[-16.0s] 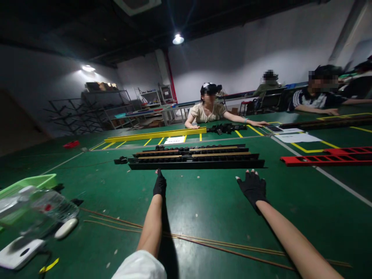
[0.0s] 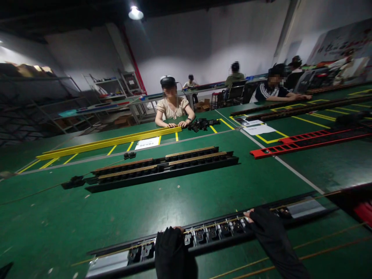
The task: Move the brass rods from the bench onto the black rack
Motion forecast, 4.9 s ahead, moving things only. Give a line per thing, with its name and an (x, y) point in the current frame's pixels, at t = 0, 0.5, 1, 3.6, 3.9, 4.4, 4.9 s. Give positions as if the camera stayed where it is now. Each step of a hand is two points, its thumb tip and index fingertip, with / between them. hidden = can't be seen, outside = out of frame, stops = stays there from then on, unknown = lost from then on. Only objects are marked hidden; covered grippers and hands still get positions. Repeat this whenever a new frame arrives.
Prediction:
long thin brass rod: (206, 225) (209, 226) (207, 227) (217, 225) (214, 226) (214, 227) (207, 228)
left hand: (180, 249)/(184, 235) (181, 247)/(187, 238) (180, 247)/(186, 237) (180, 243)/(178, 225) (179, 242)/(178, 225) (210, 233)/(204, 216) (212, 235)/(207, 219)

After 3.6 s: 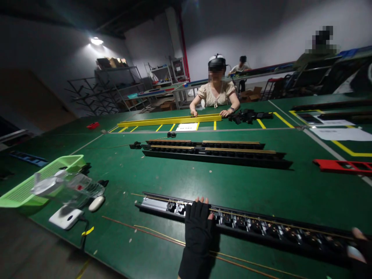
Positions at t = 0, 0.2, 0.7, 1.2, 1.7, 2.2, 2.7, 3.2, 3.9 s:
long thin brass rod: (247, 216) (243, 215) (243, 216) (235, 213) (228, 213) (225, 211) stops
left hand: (206, 213)/(207, 200) (205, 213)/(207, 199) (237, 220)/(234, 202) (239, 222)/(236, 207) (235, 221)/(237, 204) stops

